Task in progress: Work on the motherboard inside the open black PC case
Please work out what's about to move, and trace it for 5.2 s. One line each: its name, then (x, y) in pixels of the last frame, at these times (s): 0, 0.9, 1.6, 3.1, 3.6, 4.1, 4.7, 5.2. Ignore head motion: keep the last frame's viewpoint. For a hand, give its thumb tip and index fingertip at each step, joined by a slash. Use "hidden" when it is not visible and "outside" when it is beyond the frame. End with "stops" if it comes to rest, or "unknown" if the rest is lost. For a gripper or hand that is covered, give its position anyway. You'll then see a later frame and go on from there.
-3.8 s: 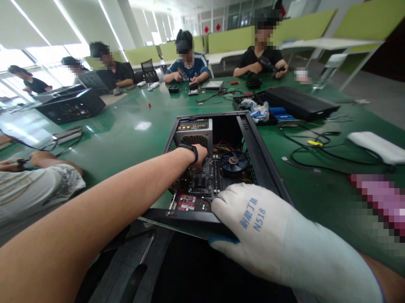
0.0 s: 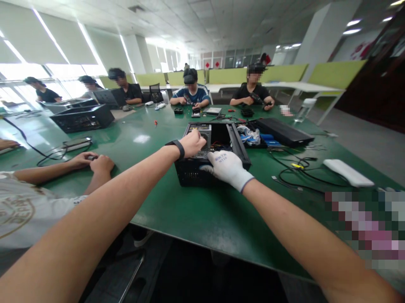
open black PC case: (212, 154) (215, 159) (217, 179) stops
left hand: (203, 139)/(201, 139) (204, 156)/(203, 151) (198, 181)/(199, 177) (199, 185)/(201, 178) stops
right hand: (202, 166)/(211, 160) (209, 183)/(217, 176) (211, 228)/(217, 217) (215, 227)/(217, 217) (215, 227)/(217, 216) (213, 226)/(219, 219) (216, 227)/(217, 217) (211, 227)/(219, 219)

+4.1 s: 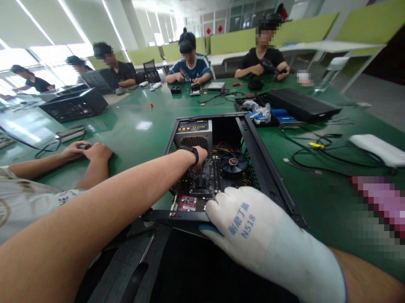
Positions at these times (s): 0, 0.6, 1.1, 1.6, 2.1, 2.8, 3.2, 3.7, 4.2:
right hand: (209, 227)/(217, 217) (214, 225)/(215, 214) (206, 229)/(216, 216) (201, 231)/(215, 215) stops

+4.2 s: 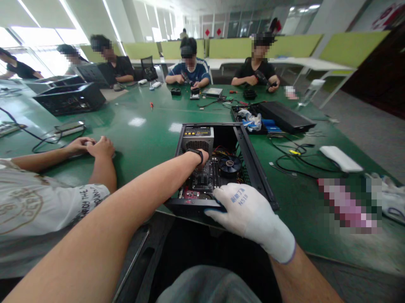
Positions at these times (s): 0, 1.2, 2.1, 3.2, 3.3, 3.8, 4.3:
open black PC case: (218, 171) (219, 179) (220, 204) stops
left hand: (199, 173)/(202, 164) (199, 176)/(201, 167) (198, 189)/(203, 177) stops
right hand: (209, 211)/(218, 200) (208, 220)/(219, 210) (207, 254)/(222, 242) stops

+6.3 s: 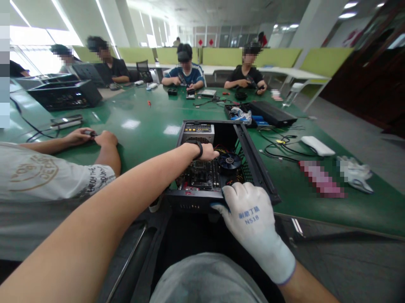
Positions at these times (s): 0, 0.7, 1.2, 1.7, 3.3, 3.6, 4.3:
open black PC case: (218, 166) (210, 124) (211, 129) (214, 160) stops
left hand: (219, 150)/(210, 150) (207, 106)/(202, 113) (204, 119)/(201, 116) (204, 157)/(204, 152) unknown
right hand: (219, 202)/(228, 197) (212, 132)/(215, 125) (211, 142)/(217, 134) (217, 189)/(224, 181) (219, 196)/(225, 190) stops

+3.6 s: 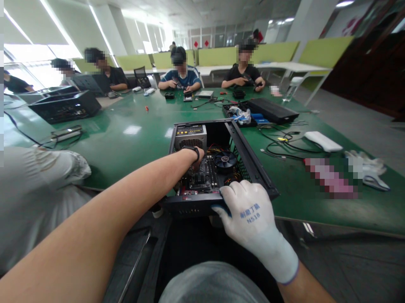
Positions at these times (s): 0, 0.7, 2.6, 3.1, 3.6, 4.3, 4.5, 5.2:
open black PC case: (213, 167) (212, 167) (211, 167) (212, 167) (211, 166) (206, 146) (205, 143) (203, 125)
right hand: (219, 204)/(224, 197) (218, 205)/(224, 196) (216, 205)/(225, 198) (216, 204)/(226, 199) (214, 201)/(226, 195) (208, 163)/(218, 156) (208, 159)/(218, 152) (208, 133)/(210, 125)

